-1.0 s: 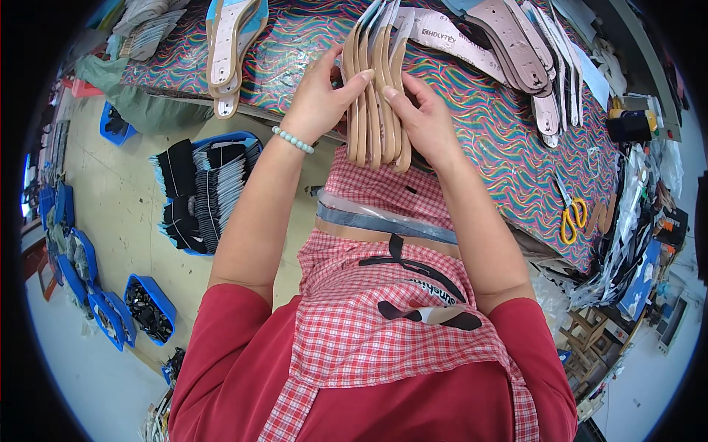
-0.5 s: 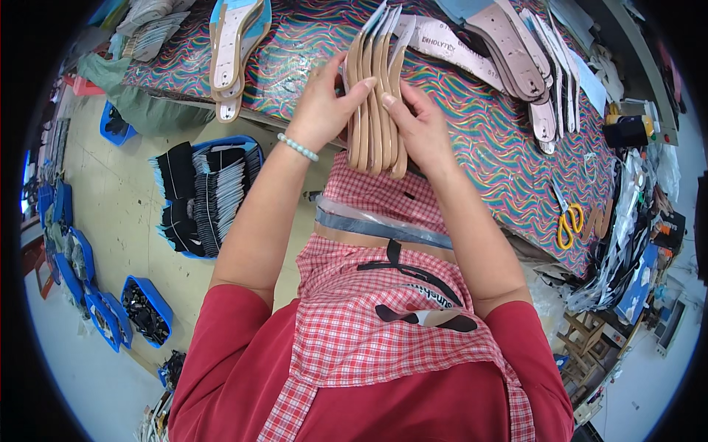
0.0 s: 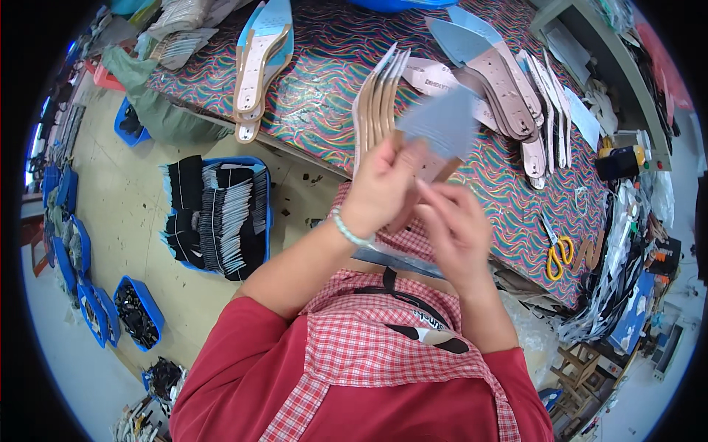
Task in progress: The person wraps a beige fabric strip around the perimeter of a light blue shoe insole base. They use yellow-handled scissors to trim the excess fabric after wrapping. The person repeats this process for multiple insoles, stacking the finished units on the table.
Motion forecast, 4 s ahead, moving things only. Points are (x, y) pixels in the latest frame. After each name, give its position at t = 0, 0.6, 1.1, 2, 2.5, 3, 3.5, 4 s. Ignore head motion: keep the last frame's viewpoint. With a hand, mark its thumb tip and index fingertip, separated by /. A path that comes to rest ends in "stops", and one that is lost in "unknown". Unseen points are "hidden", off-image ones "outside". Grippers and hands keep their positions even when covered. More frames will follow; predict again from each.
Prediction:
pink insole with light blue toe: (431, 149) (435, 199) (370, 121) (402, 140) (445, 67) (425, 256) (491, 97) (491, 97)
beige fabric strip: hidden hidden hidden (505, 271) (465, 259) (567, 278) (604, 284) (604, 284)
bunch of blue-toed insoles: (258, 69) (258, 69) (258, 69) (258, 69) (258, 69) (258, 69) (279, 33) (283, 92)
left hand: (424, 153)/(429, 139) (447, 195)/(454, 202) (394, 108)/(413, 124) (380, 101)/(409, 100) (472, 45)/(501, 26) (466, 233)/(464, 249) (318, 35)/(278, 16) (286, 101)/(264, 88)
right hand: (445, 196)/(451, 169) (466, 243)/(478, 231) (492, 274)/(517, 239) (516, 298)/(536, 298) (523, 325)/(523, 316) (653, 364)/(651, 359) (600, 246)/(607, 235) (418, 167)/(415, 148)

